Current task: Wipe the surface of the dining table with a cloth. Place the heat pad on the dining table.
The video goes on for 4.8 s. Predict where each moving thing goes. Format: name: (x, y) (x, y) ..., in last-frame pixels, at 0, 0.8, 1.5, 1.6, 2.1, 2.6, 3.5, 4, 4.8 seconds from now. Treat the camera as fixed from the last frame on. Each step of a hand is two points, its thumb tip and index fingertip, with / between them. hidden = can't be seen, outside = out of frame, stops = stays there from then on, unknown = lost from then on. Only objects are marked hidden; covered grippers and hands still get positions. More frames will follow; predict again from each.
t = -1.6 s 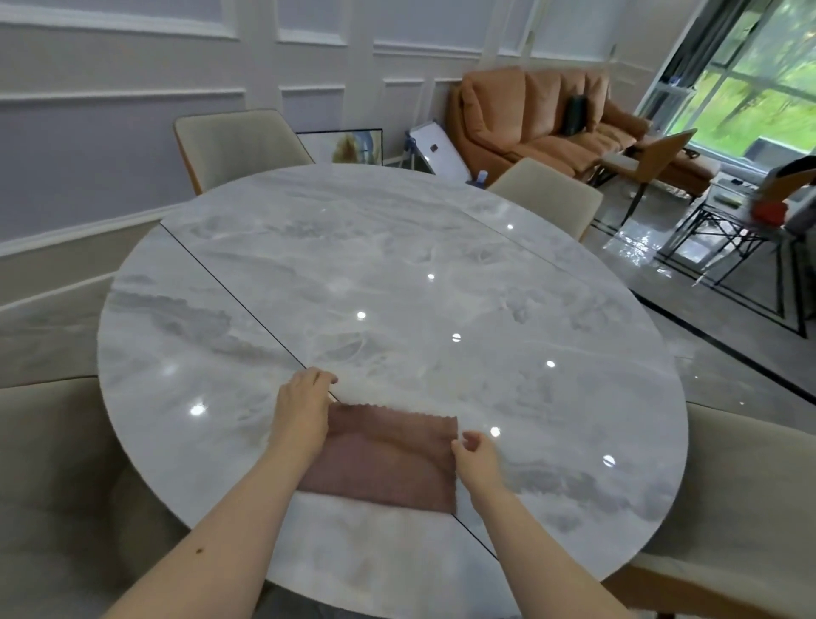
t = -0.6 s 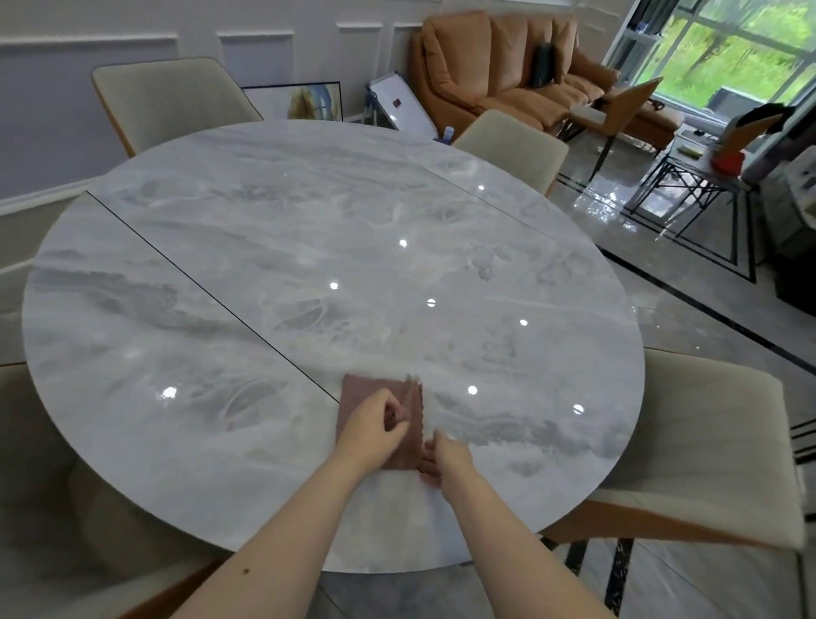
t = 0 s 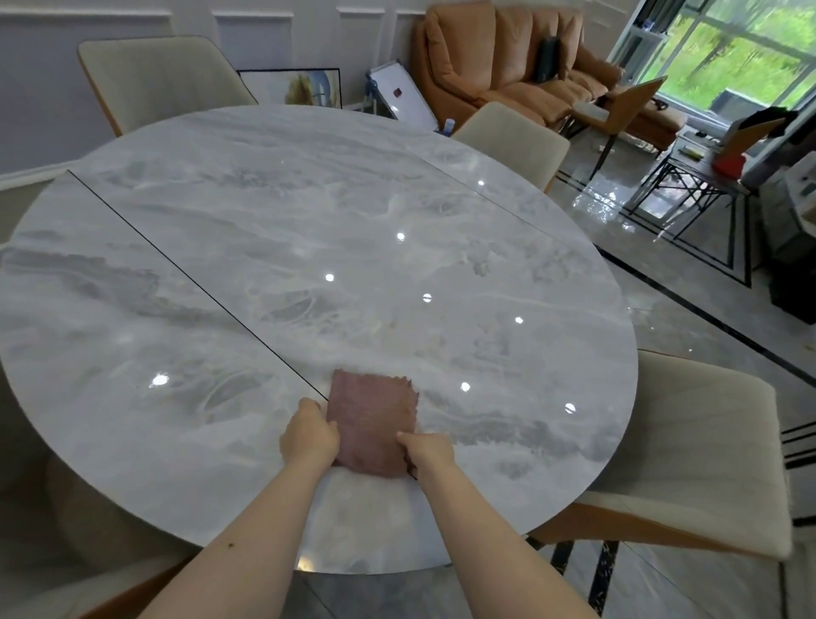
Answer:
mauve cloth: (372, 422) outside hidden hidden hidden hidden hidden hidden hidden
left hand: (330, 419)/(316, 411) outside unknown
right hand: (390, 437)/(397, 445) outside unknown

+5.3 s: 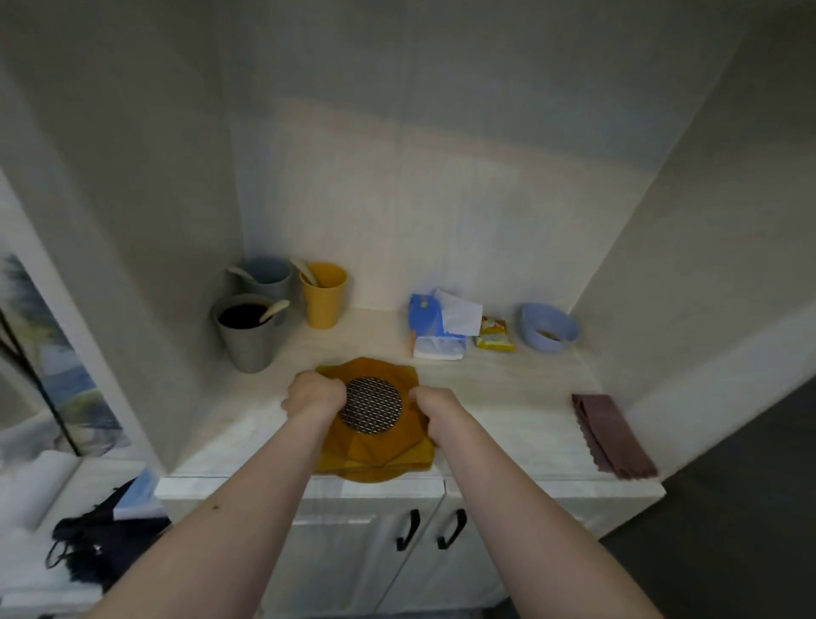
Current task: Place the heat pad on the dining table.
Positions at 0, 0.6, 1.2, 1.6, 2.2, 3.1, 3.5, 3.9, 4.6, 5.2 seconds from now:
octagonal wooden heat pad with mesh center: (370, 405) (358, 419) (190, 549) outside hidden hidden hidden hidden hidden hidden
square yellow heat pad with mesh center: (372, 449) (372, 476) outside outside hidden hidden hidden hidden hidden hidden
round wooden smiley heat pad: (372, 476) (374, 499) outside outside hidden hidden hidden hidden hidden hidden
left hand: (331, 385)/(317, 391) (320, 396)/(296, 408) (81, 585)/(83, 584) unknown
right hand: (402, 402)/(406, 402) (385, 420)/(403, 412) (221, 544)/(259, 503) outside unknown

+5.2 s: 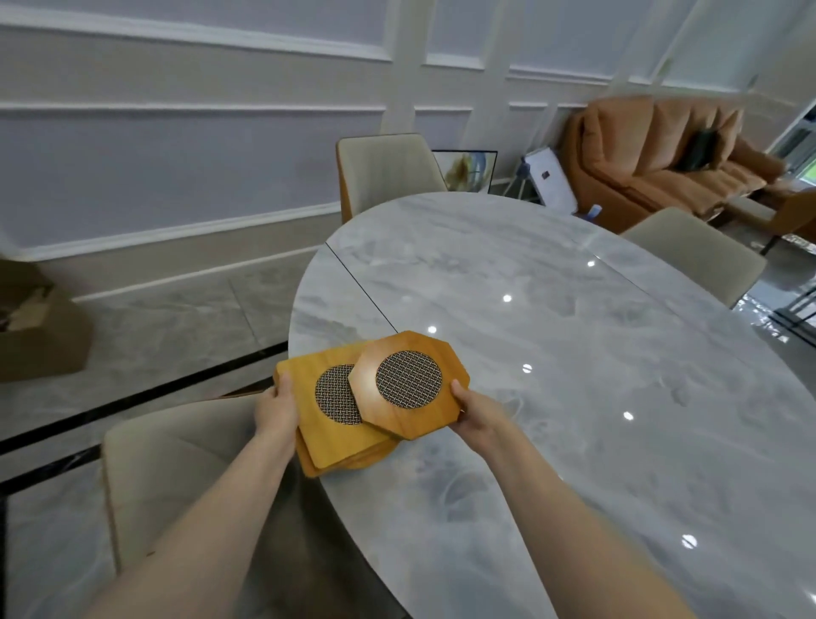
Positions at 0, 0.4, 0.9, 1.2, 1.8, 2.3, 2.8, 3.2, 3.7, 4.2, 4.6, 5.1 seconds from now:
octagonal wooden heat pad with mesh center: (409, 380) (436, 376) (439, 412) (416, 420) (409, 423) (414, 421) (421, 434) (423, 435) (425, 434) (429, 435) (431, 438) (433, 441)
square yellow heat pad with mesh center: (339, 396) (330, 391) (308, 395) (311, 400) (311, 411) (327, 417) (343, 412) (350, 413) (352, 414) (358, 416) (420, 449) (617, 608)
square wooden heat pad with petal cutouts: (311, 468) (305, 465) (287, 473) (288, 481) (287, 492) (302, 498) (316, 493) (322, 494) (322, 496) (326, 497) (374, 527) outside
round wooden smiley heat pad: (370, 459) (358, 453) (339, 455) (342, 460) (344, 472) (356, 479) (367, 477) (372, 480) (371, 483) (376, 486) (434, 530) outside
left hand: (284, 367)/(300, 385) (263, 373)/(284, 390) (236, 381)/(259, 397) (238, 390)/(262, 403) (239, 399)/(264, 416) (256, 404)/(280, 419) (274, 397)/(296, 414) (283, 397)/(303, 415) (285, 396)/(304, 414) (292, 395)/(309, 415) (358, 409)/(374, 438) (558, 517)/(564, 562)
right hand: (448, 382)/(436, 383) (466, 381)/(454, 378) (466, 421)/(464, 419) (445, 427)/(446, 421) (426, 443)/(436, 417) (404, 470)/(406, 428) (420, 486)/(414, 441) (423, 487)/(416, 442) (426, 487)/(416, 443) (430, 480)/(422, 439) (494, 461)/(480, 472) outside

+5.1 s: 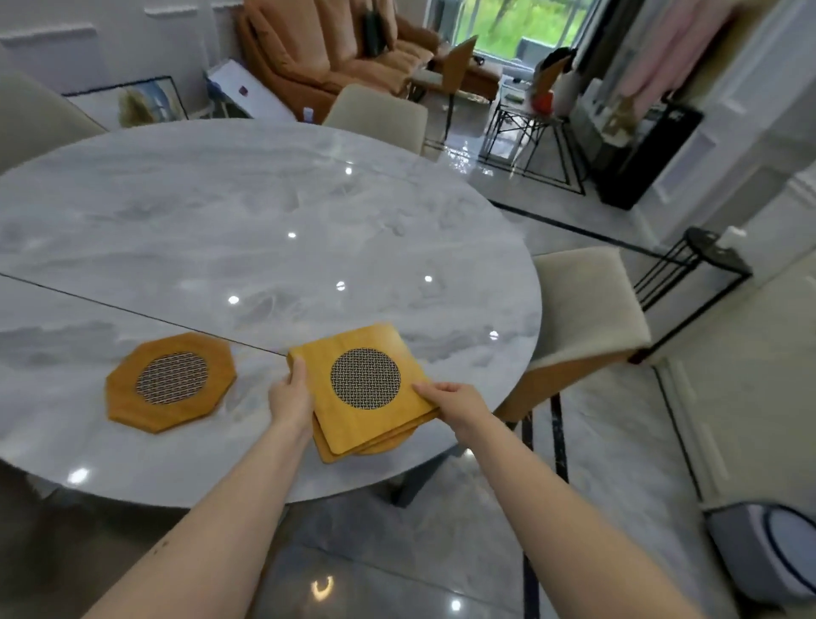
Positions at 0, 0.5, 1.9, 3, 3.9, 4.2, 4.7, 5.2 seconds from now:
square yellow heat pad with mesh center: (365, 379) (539, 377) (506, 243) (497, 284) stops
square wooden heat pad with petal cutouts: (328, 454) (512, 442) (487, 268) (505, 306) (496, 310) stops
round wooden smiley heat pad: (386, 445) (564, 441) (517, 288) (532, 312) (525, 317) stops
left hand: (297, 351)/(316, 377) (487, 350)/(499, 369) (463, 258)/(459, 271) (491, 329)/(505, 324) (480, 335)/(497, 330) stops
right hand: (411, 385)/(419, 391) (587, 386)/(582, 393) (536, 233)/(535, 235) (520, 266)/(516, 272) (518, 308)/(496, 279) stops

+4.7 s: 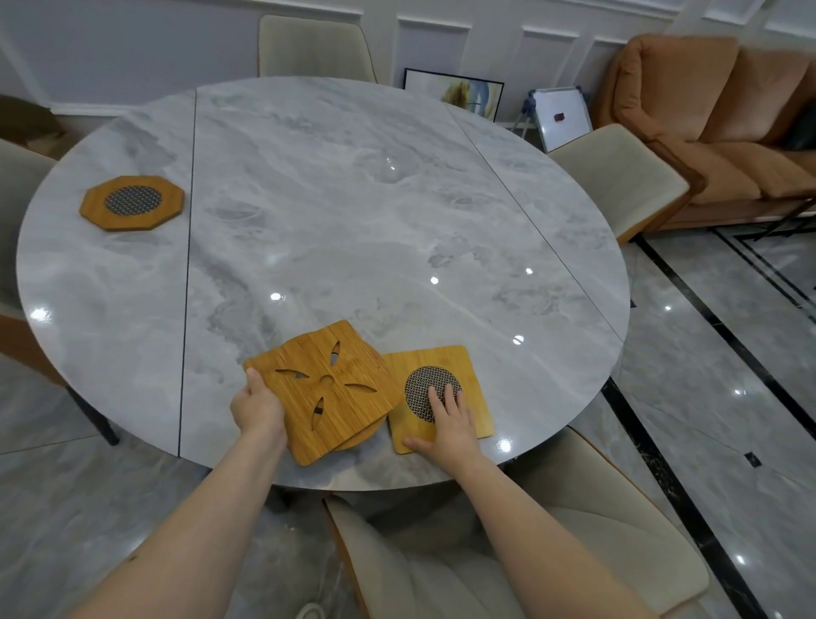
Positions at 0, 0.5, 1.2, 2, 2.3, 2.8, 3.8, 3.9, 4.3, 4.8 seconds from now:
square wooden heat pad with petal cutouts: (326, 382) (326, 381) (360, 375) (698, 446) (789, 436) (783, 321) (644, 182) (627, 171) (568, 160) (568, 172)
round wooden smiley heat pad: (361, 438) (360, 438) (385, 437) (720, 522) (811, 511) (796, 373) (661, 189) (641, 177) (586, 151) (564, 142)
left hand: (249, 368)/(274, 390) (246, 368)/(272, 389) (286, 347)/(301, 360) (629, 395)/(639, 419) (731, 385)/(725, 406) (727, 283)/(717, 293) (626, 180)/(626, 185) (608, 169)/(611, 173) (560, 160)/(551, 170) (574, 179)/(564, 188)
right hand: (404, 433)/(434, 380) (404, 432)/(435, 379) (448, 393)/(455, 381) (755, 483)/(761, 464) outside outside/(811, 343) (676, 170)/(657, 182) (653, 160)/(637, 172) (601, 135)/(589, 143) (570, 125)/(560, 125)

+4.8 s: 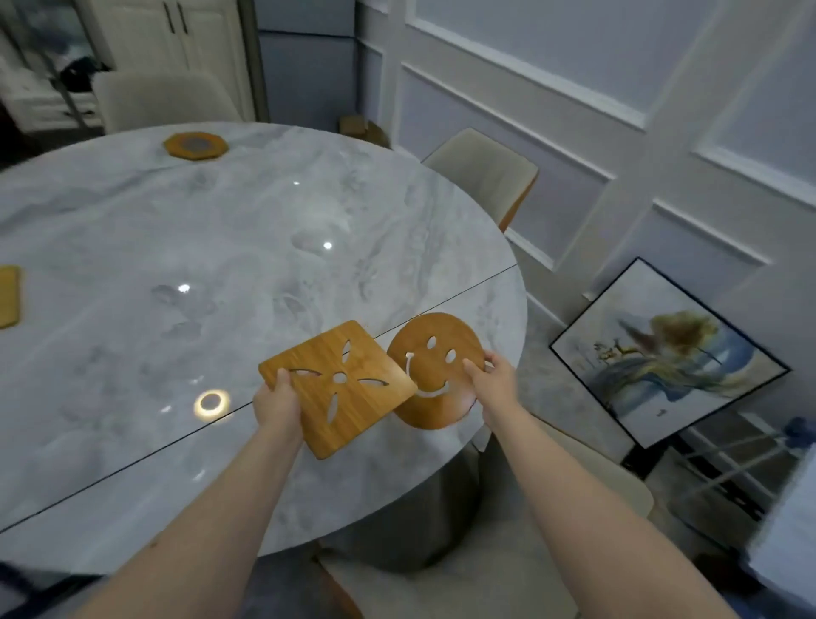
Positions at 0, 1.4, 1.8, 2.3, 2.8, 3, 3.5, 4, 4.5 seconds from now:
square wooden heat pad with petal cutouts: (340, 379) (289, 400) (287, 399) (282, 403) (281, 405) (283, 406) (285, 406) (289, 404) (329, 410)
round wooden smiley heat pad: (436, 370) (387, 401) (386, 400) (386, 400) (383, 398) (383, 398) (382, 396) (382, 397) (391, 395)
left hand: (281, 368)/(292, 377) (231, 404)/(246, 407) (226, 404)/(247, 407) (220, 410)/(240, 411) (220, 412)/(238, 414) (220, 414)/(239, 415) (222, 415)/(242, 415) (229, 409)/(249, 413) (274, 421)/(284, 420)
right hand: (466, 358)/(470, 352) (362, 416)/(379, 364) (368, 399)/(403, 348) (350, 439)/(401, 368) (353, 437)/(397, 363) (354, 437)/(395, 363) (358, 439)/(392, 362) (360, 439)/(392, 363) (408, 437)/(401, 376)

